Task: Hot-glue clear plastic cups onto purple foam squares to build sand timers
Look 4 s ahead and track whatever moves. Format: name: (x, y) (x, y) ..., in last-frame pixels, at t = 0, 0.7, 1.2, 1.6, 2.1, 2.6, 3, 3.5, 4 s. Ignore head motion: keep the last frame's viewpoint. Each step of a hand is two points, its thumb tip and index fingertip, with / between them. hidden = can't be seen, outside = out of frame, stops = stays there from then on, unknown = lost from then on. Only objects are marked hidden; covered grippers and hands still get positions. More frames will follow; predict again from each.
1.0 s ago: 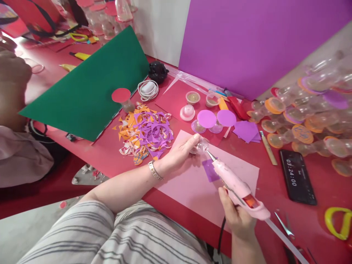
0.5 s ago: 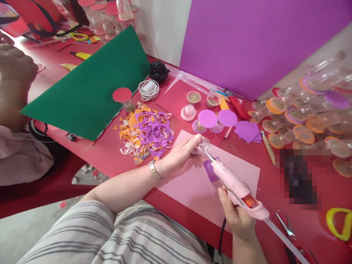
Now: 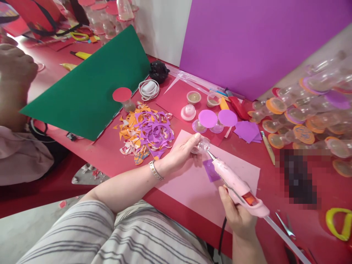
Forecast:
pink hot glue gun: (237, 187) (238, 187) (237, 187) (239, 186) (240, 187) (247, 188) (275, 183) (267, 193) (264, 189)
clear plastic cup: (203, 146) (203, 147) (203, 146) (203, 147) (204, 149) (205, 151) (206, 150) (208, 152) (208, 149)
left hand: (202, 132)/(209, 144) (201, 133)/(209, 144) (201, 132)/(210, 144) (203, 133)/(210, 145) (205, 137)/(210, 147) (207, 138)/(211, 148) (215, 147)/(214, 142) (217, 158)/(212, 139) (218, 159)/(209, 136)
right hand: (219, 188)/(218, 184) (220, 188)/(220, 186) (219, 187)/(219, 184) (220, 187)/(220, 186) (219, 188)/(222, 182) (225, 189)/(222, 185) (254, 188)/(251, 184) (268, 196)/(257, 191) (266, 201)/(267, 196)

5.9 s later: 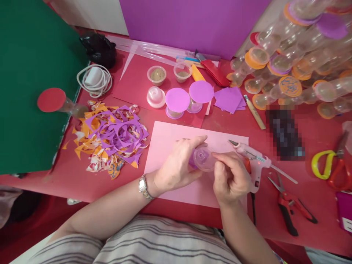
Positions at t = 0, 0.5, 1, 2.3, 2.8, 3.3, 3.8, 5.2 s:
left hand: (205, 169)/(209, 138) (205, 170)/(208, 139) (204, 167)/(208, 138) (204, 165)/(209, 145) (205, 166)/(208, 146) (204, 166)/(207, 147) (204, 166)/(204, 130) (195, 159)/(202, 139)
right hand: (216, 162)/(210, 155) (215, 161)/(209, 156) (213, 160)/(208, 155) (214, 159)/(208, 154) (213, 159)/(209, 154) (213, 159)/(209, 154) (221, 165)/(219, 150) (198, 163)/(202, 146)

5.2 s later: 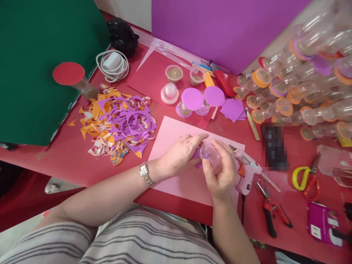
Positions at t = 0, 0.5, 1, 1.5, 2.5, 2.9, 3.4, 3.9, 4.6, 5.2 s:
clear plastic cup: (210, 154) (210, 154) (210, 154) (208, 155) (205, 159) stops
left hand: (197, 156)/(207, 138) (199, 157)/(207, 139) (199, 159)/(207, 139) (194, 161)/(209, 136) (195, 162)/(208, 139) (187, 161)/(209, 138) (192, 162)/(208, 139) (190, 161)/(209, 135) (194, 161)/(208, 137) (195, 161)/(208, 137)
right hand: (204, 158)/(211, 142) (204, 157)/(211, 141) (204, 159)/(212, 141) (227, 165)/(234, 147) (198, 166)/(208, 146) (203, 171)/(217, 147) (199, 166)/(207, 146) (205, 170)/(220, 147) (199, 167)/(212, 147) (196, 166)/(207, 148)

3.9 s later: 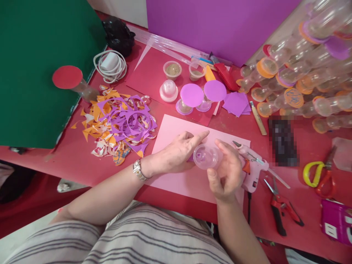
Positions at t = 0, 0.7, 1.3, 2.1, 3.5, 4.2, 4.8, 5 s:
clear plastic cup: (207, 156) (206, 156) (206, 157) (201, 149) (205, 154) stops
left hand: (192, 159)/(210, 132) (196, 159)/(210, 134) (197, 158)/(209, 134) (196, 157)/(208, 135) (198, 161)/(210, 133) (197, 158)/(208, 131) stops
right hand: (207, 169)/(222, 144) (201, 165)/(213, 144) (198, 164)/(208, 146) (221, 161)/(239, 142) (201, 162)/(211, 141) (202, 165)/(215, 142) (202, 162)/(213, 142) (201, 161)/(212, 142)

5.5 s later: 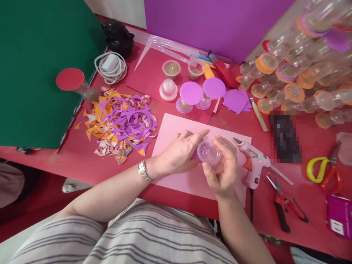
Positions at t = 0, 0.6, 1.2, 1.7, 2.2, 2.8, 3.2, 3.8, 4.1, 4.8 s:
left hand: (195, 158)/(207, 131) (198, 156)/(209, 132) (199, 156)/(209, 129) (200, 153)/(208, 130) (197, 156)/(208, 129) (198, 154)/(207, 129) (196, 156)/(209, 126) (195, 155)/(207, 126) (195, 155)/(207, 126) (193, 154)/(207, 125)
right hand: (201, 162)/(215, 141) (201, 159)/(210, 140) (206, 164)/(216, 141) (203, 159)/(212, 140) (203, 159)/(215, 140) (205, 162)/(217, 141) (252, 172)/(274, 156) (301, 162)/(312, 148) (293, 160)/(300, 142) (293, 157)/(300, 140)

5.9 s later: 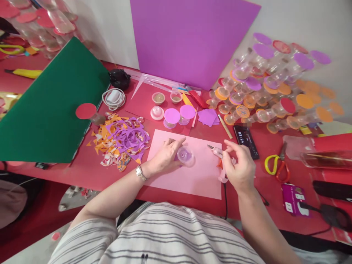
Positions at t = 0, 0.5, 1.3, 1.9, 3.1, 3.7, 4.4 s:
clear plastic cup: (186, 155) (185, 155) (184, 155) (182, 150) (180, 147) (183, 151) (182, 151)
left hand: (181, 163)/(187, 138) (182, 166)/(186, 137) (181, 164)/(185, 138) (177, 155)/(179, 134) (176, 156)/(180, 136) (179, 158)/(182, 138) (179, 156)/(183, 140)
right hand: (225, 151)/(223, 141) (194, 159)/(194, 148) (185, 162)/(191, 143) (186, 162)/(194, 144) (173, 159)/(178, 139) (181, 159)/(194, 138) (174, 160)/(182, 139)

